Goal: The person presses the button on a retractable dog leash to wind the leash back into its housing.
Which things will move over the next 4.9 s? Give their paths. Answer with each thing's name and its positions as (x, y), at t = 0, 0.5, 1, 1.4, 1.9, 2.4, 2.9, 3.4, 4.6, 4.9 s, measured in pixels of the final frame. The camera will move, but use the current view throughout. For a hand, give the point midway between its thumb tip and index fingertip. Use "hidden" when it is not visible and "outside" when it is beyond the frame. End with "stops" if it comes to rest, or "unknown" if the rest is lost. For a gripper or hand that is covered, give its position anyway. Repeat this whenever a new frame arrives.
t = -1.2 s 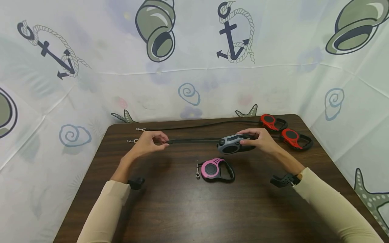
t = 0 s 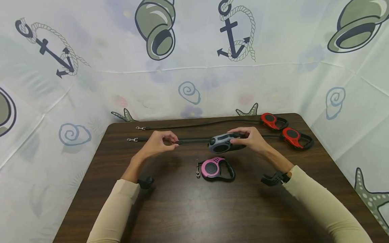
gray retractable leash: (226, 143) (222, 144) (217, 144) (214, 144) (214, 143) (214, 144) (212, 144) (212, 143) (213, 148) (213, 148)
left hand: (173, 144) (177, 146) (183, 146) (186, 145) (189, 143) (192, 143) (193, 141) (194, 140) (194, 146) (190, 145)
right hand: (224, 137) (220, 138) (216, 138) (212, 138) (212, 136) (210, 135) (209, 133) (209, 134) (211, 139) (215, 138)

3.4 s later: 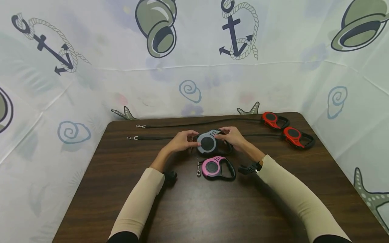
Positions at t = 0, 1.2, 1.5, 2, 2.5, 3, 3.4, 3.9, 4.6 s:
left hand: (194, 139) (195, 145) (191, 144) (175, 140) (156, 140) (144, 140) (139, 139) (136, 140) (134, 140)
right hand: (210, 133) (212, 138) (216, 137) (226, 139) (243, 142) (260, 144) (274, 143) (288, 144) (289, 143)

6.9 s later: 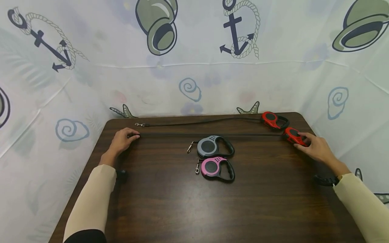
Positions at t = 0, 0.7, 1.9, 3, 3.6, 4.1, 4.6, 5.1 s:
left hand: (134, 135) (130, 134) (123, 141) (120, 142) (119, 143) (119, 142) (120, 141) (123, 140)
right hand: (292, 140) (292, 135) (296, 131) (303, 130) (299, 125) (293, 125) (288, 131) (285, 134)

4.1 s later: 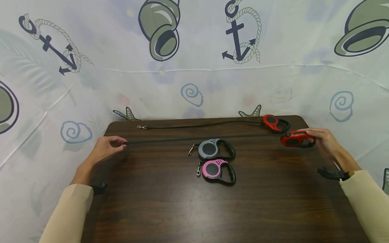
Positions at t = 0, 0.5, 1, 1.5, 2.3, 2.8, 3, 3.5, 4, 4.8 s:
red retractable leash: (297, 140) (295, 142) (293, 144) (288, 144) (279, 142) (272, 143) (269, 143) (263, 145) (258, 145) (251, 145)
left hand: (121, 144) (122, 144) (125, 143) (126, 144) (131, 143) (137, 143) (140, 143) (147, 145) (149, 145) (157, 145)
right hand: (296, 131) (291, 136) (288, 139) (282, 140) (275, 137) (268, 138) (264, 138) (258, 140) (253, 140) (245, 140)

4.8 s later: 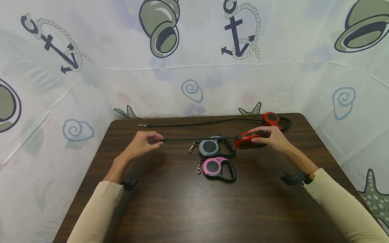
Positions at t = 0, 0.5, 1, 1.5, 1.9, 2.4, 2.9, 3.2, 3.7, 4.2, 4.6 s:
red retractable leash: (251, 140) (245, 141) (240, 143) (234, 144) (230, 145) (224, 144) (220, 144) (217, 143) (215, 145) (207, 143) (195, 141)
left hand: (158, 142) (164, 143) (169, 143) (174, 142) (176, 142) (181, 143) (187, 142) (190, 142) (191, 143) (187, 142) (176, 141)
right hand: (245, 136) (239, 137) (234, 138) (228, 138) (225, 139) (219, 140) (215, 139) (211, 139) (208, 140) (202, 136) (192, 134)

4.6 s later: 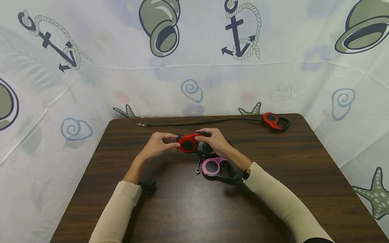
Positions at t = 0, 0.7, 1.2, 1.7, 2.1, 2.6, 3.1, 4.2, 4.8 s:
red retractable leash: (193, 143) (175, 145) (171, 146) (174, 148) stops
left hand: (174, 142) (157, 143) (154, 143) (157, 145) (158, 145) (159, 144) (157, 144) (148, 132) (143, 129)
right hand: (190, 135) (173, 137) (171, 138) (173, 140) (175, 141) (176, 143) (178, 139) (223, 130) (251, 127)

